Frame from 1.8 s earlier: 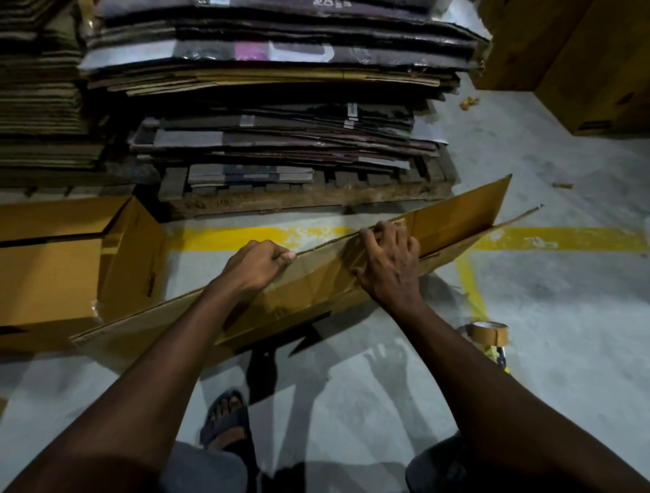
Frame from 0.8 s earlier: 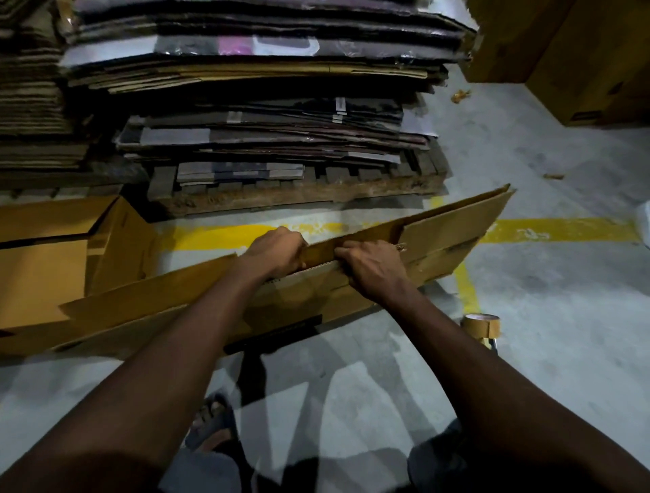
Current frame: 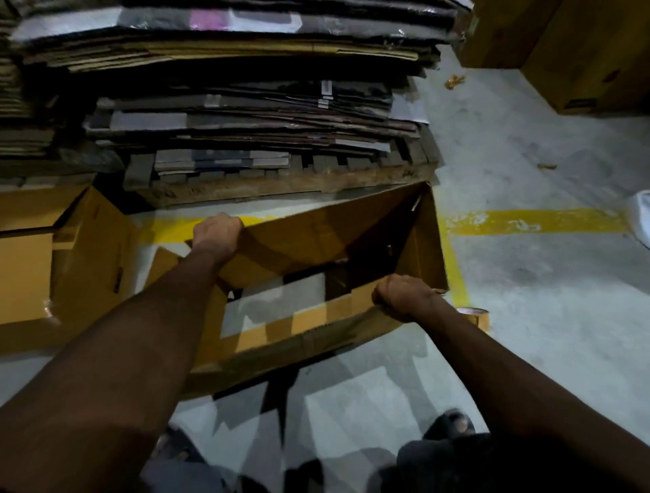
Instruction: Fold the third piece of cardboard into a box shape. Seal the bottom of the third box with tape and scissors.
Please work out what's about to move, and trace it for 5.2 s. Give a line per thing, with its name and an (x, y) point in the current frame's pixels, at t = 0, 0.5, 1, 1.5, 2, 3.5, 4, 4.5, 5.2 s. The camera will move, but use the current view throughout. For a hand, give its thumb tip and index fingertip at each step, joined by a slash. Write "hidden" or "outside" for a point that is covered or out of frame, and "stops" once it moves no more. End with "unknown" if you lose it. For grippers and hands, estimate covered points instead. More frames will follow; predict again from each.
brown cardboard box: (305, 290) (309, 291) (299, 296) (301, 294) (307, 295) (309, 281) (323, 277) stops
roll of brown packing tape: (474, 318) (474, 318) (474, 318) (474, 318) (474, 318) (474, 318) (474, 318) (495, 315) (518, 268)
yellow-handled scissors: (470, 360) (470, 360) (470, 360) (470, 360) (470, 360) (470, 360) (470, 360) (470, 360) (593, 288)
left hand: (228, 236)/(235, 229) (238, 223)/(245, 217) (205, 254)/(199, 214) (196, 308)/(186, 294) (285, 344)/(275, 321) (255, 317)/(226, 290) (297, 323)/(285, 295) (473, 326)/(485, 312) (506, 275)/(505, 269)
right hand: (380, 304)/(372, 298) (400, 311)/(401, 312) (397, 315)/(405, 302) (373, 330)/(382, 300) (384, 308)/(391, 278) (319, 209)/(328, 198) (360, 271)/(357, 255) (488, 321)/(502, 319) (518, 300)/(517, 300)

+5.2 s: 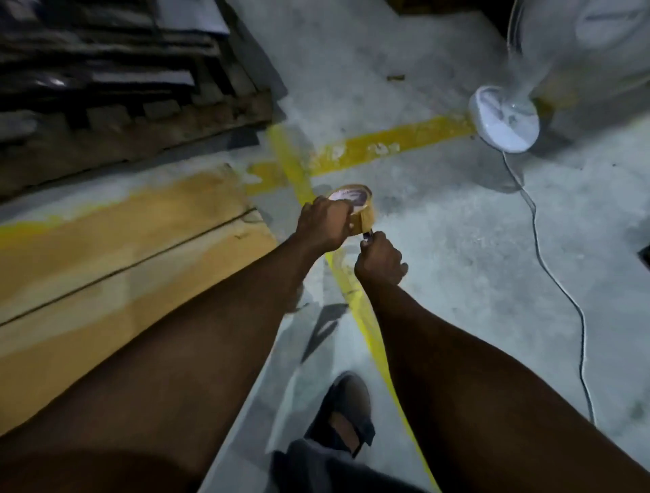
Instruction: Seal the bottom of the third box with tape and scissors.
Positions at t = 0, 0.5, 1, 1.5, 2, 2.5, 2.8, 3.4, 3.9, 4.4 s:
roll of brown packing tape: (351, 208) outside outside outside outside outside outside outside outside outside
yellow-handled scissors: (368, 242) outside outside outside (50, 264) (72, 252) (43, 258) stops
left hand: (346, 219)/(346, 211) outside outside outside outside outside outside outside outside outside
right hand: (368, 244)/(370, 243) outside outside outside outside (36, 297)/outside outside outside outside outside

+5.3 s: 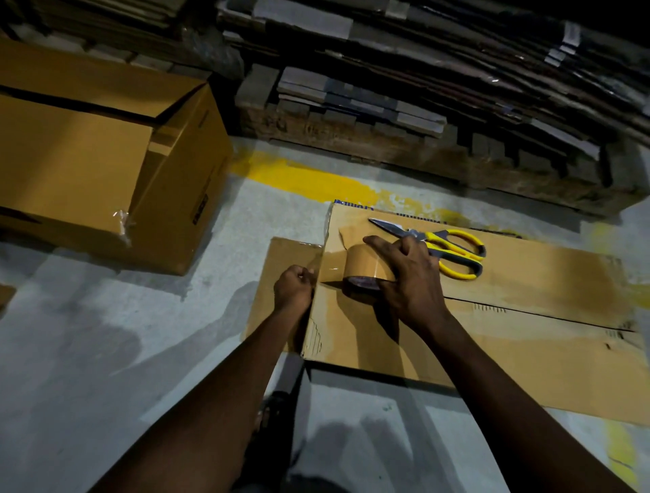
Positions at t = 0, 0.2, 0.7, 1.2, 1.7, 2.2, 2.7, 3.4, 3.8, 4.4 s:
brown cardboard box: (477, 313) (477, 313) (477, 313) (477, 313) (477, 313) (477, 313) (477, 313) (477, 313) (481, 316) (455, 318)
roll of brown packing tape: (370, 269) (372, 268) (371, 270) (492, 291) (618, 316) (608, 314) (616, 314) (645, 326) (623, 325) (598, 333)
left hand: (310, 268)/(311, 277) (313, 279)/(304, 281) (345, 304)/(338, 251) (350, 302)/(335, 261) (383, 311)/(355, 272) (488, 352)/(479, 300) (525, 343)/(508, 292) (552, 329)/(551, 284) (560, 341)/(553, 290) (546, 348)/(526, 293)
right hand: (368, 273)/(370, 233) (363, 273)/(372, 229) (366, 285)/(380, 226) (493, 300)/(512, 267) (637, 327)/(645, 299) (607, 325)/(638, 295) (628, 328)/(645, 290) outside (643, 344)/outside (629, 356)/(639, 324)

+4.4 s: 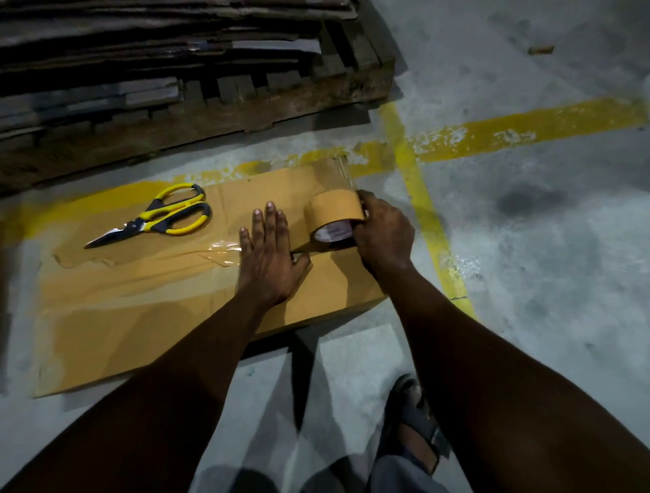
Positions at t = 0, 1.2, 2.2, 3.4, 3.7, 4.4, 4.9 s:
brown cardboard box: (208, 274) (198, 288) stops
roll of brown packing tape: (335, 217) (403, 197) (372, 236) stops
yellow-handled scissors: (154, 220) (154, 220) (154, 220) (154, 219) (261, 215) (377, 181) (408, 233)
left hand: (306, 252)/(276, 213) (335, 246)/(305, 208) (184, 300)/(168, 260) (166, 312)/(143, 279) (255, 272)/(246, 236) (284, 224)/(264, 196) (343, 254)/(339, 236)
right hand: (364, 222)/(363, 190) (425, 198)/(429, 169) (229, 265)/(239, 227) (206, 231)/(191, 207) (276, 238)/(293, 217) (372, 219)/(387, 215) (388, 247)/(397, 257)

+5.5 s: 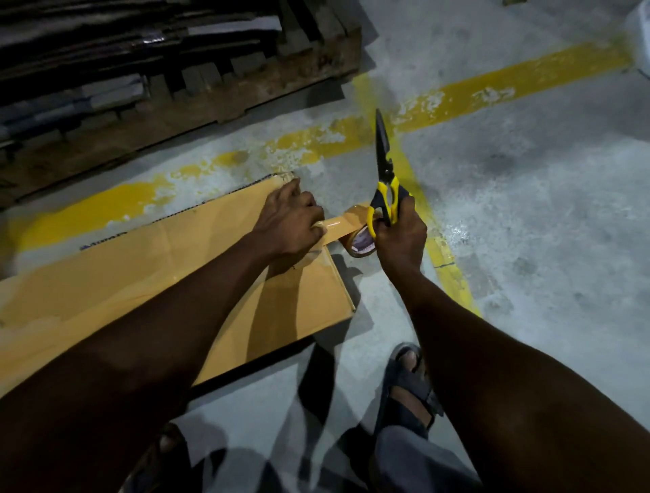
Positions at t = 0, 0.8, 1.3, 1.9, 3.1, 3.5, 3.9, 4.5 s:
roll of brown packing tape: (360, 232) (377, 219) (380, 216) (387, 212) (386, 210) (380, 202) (374, 177) (206, 117)
yellow-handled scissors: (386, 183) (420, 181) (402, 269) (392, 285) (379, 265) (382, 260) (383, 276) (326, 206)
left hand: (322, 228)/(317, 217) (359, 171)/(370, 190) (361, 165)/(371, 200) (360, 161)/(372, 194) (359, 162)/(369, 181) (359, 163)/(367, 174) (354, 154)/(370, 167) (226, 108)/(258, 117)
right hand: (379, 217)/(395, 200) (395, 217)/(412, 208) (391, 298)/(407, 296) (390, 312)/(395, 314) (371, 280)/(371, 289) (374, 281)/(382, 292) (375, 287)/(392, 303) (316, 227)/(341, 225)

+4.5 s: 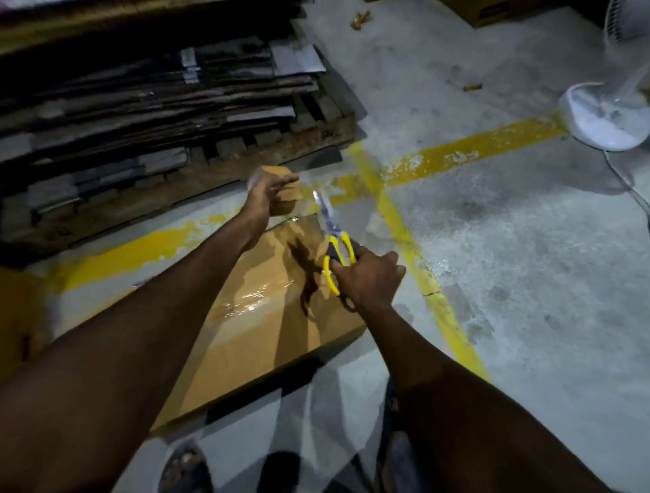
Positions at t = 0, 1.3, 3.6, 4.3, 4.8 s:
brown cardboard box: (223, 320) (223, 320) (242, 313) (314, 266) (285, 284)
roll of brown packing tape: (274, 190) (230, 243) (42, 358) (138, 269) (126, 294)
yellow-handled scissors: (335, 241) (284, 290) (285, 281) (322, 252) (322, 252)
left hand: (273, 180)/(290, 184) (262, 258)/(270, 244) (105, 316)/(113, 322) (178, 245)/(164, 237) (83, 337)/(95, 316)
right hand: (327, 257)/(345, 257) (344, 252)/(338, 255) (266, 286)/(275, 264) (243, 242)/(256, 222) (147, 283)/(121, 261)

